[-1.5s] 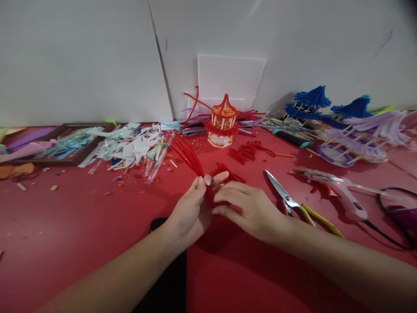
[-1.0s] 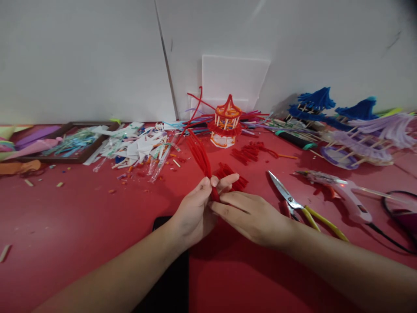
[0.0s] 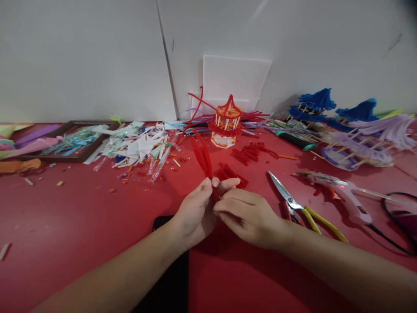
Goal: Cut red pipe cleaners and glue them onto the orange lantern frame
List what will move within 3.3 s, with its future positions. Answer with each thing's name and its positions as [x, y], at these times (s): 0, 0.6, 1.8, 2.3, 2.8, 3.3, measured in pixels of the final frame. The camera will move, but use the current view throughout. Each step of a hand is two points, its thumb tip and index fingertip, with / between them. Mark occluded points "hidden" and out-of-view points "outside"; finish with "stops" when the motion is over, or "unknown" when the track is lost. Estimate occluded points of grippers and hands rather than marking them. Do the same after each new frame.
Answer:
bundle of red pipe cleaners: [207, 170] [208, 171] [209, 173] [212, 173] [211, 174] [216, 175]
left hand: [212, 180]/[217, 187] [215, 180]/[218, 188] [218, 180]/[220, 190] [220, 180]/[223, 192] [219, 181]/[223, 192] [224, 181]/[213, 180]
right hand: [222, 210]/[215, 217] [221, 212]/[213, 212] [221, 208]/[218, 209] [218, 194]/[210, 203] [218, 196]/[224, 208] [219, 197]/[231, 210]

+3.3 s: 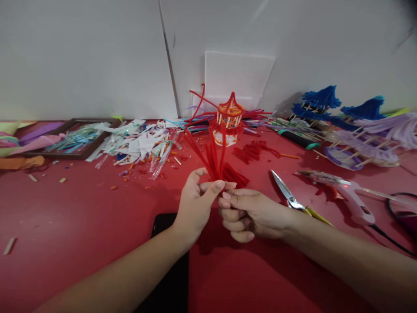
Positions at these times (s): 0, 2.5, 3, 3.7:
bundle of red pipe cleaners: [216, 174] [233, 200] [239, 212] [238, 222]
scissors with yellow and red handles: [298, 206] hidden [308, 244] [300, 243]
left hand: [225, 180]/[213, 179] [244, 218]/[247, 191] [251, 237]/[256, 205] [252, 242]/[255, 212]

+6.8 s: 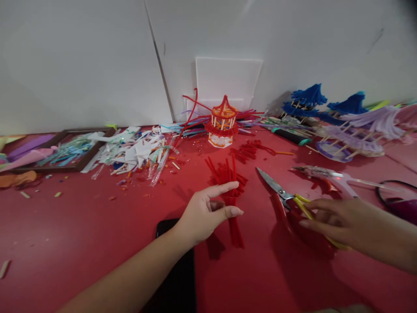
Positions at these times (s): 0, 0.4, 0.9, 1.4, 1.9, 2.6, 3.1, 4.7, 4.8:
bundle of red pipe cleaners: [230, 198] [244, 219] [264, 181] [251, 200] [253, 187] [247, 189] [250, 195] [253, 207] [257, 213]
scissors with yellow and red handles: [295, 214] [290, 197] stops
bunch of short red pipe cleaners: hidden hidden [236, 232] [222, 193] [211, 184] [214, 187] [224, 186] [215, 189] [215, 189]
left hand: [244, 212]/[239, 185] [257, 248]/[266, 218] [246, 223]/[243, 187] [231, 197]/[224, 186] [218, 183]/[209, 168] [230, 195]/[217, 172] [227, 192]/[220, 181] [253, 223]/[261, 239] [248, 213]/[258, 223]

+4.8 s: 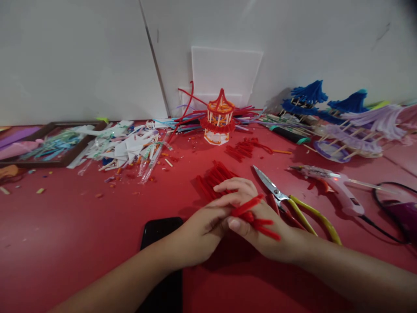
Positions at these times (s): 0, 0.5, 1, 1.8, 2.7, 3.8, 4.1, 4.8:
bundle of red pipe cleaners: [250, 216] [240, 197] [244, 187] [238, 200] [236, 216] [214, 189] [216, 193] [218, 199]
left hand: [239, 215]/[250, 226] [237, 209]/[231, 232] [230, 203]/[230, 210] [241, 235]/[229, 203] [237, 212]/[232, 220] [227, 198]/[220, 213] [228, 201]/[220, 215] [230, 205]/[224, 215]
right hand: [229, 220]/[217, 206] [234, 205]/[227, 216] [238, 189]/[233, 196] [239, 192]/[233, 198] [240, 216]/[240, 226] [230, 224]/[226, 219] [232, 224]/[224, 223] [230, 227]/[229, 223]

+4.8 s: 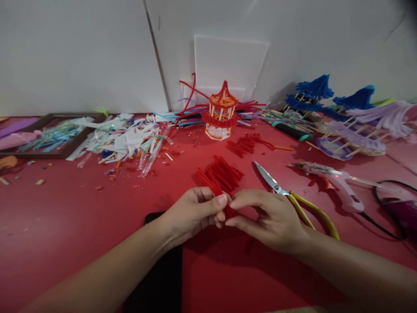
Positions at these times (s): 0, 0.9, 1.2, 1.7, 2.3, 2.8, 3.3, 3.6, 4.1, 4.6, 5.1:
bundle of red pipe cleaners: [218, 193] [216, 197] [208, 178] [213, 185] [215, 187] [224, 195] [228, 195] [228, 195] [230, 196] [227, 191] [212, 176]
single short red pipe cleaner: [249, 245] [249, 245] [249, 245] [237, 178] [239, 184] [234, 192] [237, 187] [241, 191] [240, 192] [245, 185] hidden
left hand: [230, 198]/[224, 208] [233, 204]/[234, 211] [221, 187]/[229, 201] [228, 194]/[225, 205] [233, 194]/[226, 206] [243, 212]/[238, 223] [245, 213]/[240, 226] [243, 211]/[239, 223] [242, 211]/[239, 226] [240, 205]/[237, 217] [224, 185]/[224, 196]
right hand: [230, 220]/[228, 216] [233, 200]/[227, 194] [249, 224]/[245, 221] [234, 190]/[234, 188] [231, 196]/[233, 196] [230, 202]/[238, 205] [234, 195]/[240, 193] [236, 193]/[241, 193] [239, 190]/[238, 178] [235, 192]/[237, 197] [232, 208]/[240, 213]

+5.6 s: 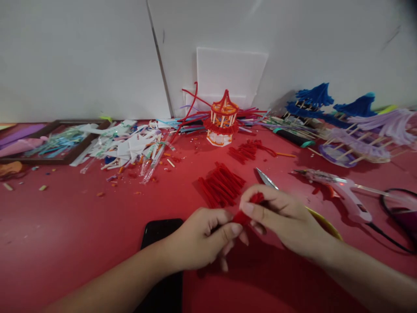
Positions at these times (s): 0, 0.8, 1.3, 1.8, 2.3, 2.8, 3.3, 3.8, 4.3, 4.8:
bundle of red pipe cleaners: [246, 212] [229, 193] [238, 215] [226, 203] [219, 198] [221, 196] [215, 198] [214, 195] [219, 193] [216, 190]
left hand: [247, 223]/[242, 243] [228, 208]/[228, 226] [235, 206]/[244, 235] [233, 215]/[236, 223] [230, 208]/[226, 214] [232, 207]/[227, 217] [229, 206]/[227, 214] [235, 205]/[235, 206] [233, 201]/[234, 212] [231, 198]/[226, 210]
right hand: [242, 200]/[244, 208] [233, 223]/[233, 221] [238, 207]/[238, 215] [235, 210]/[235, 197] [232, 228]/[229, 229] [235, 226]/[228, 232] [243, 210]/[230, 223] [230, 207]/[233, 231] [229, 208]/[226, 234] [241, 214]/[233, 215]

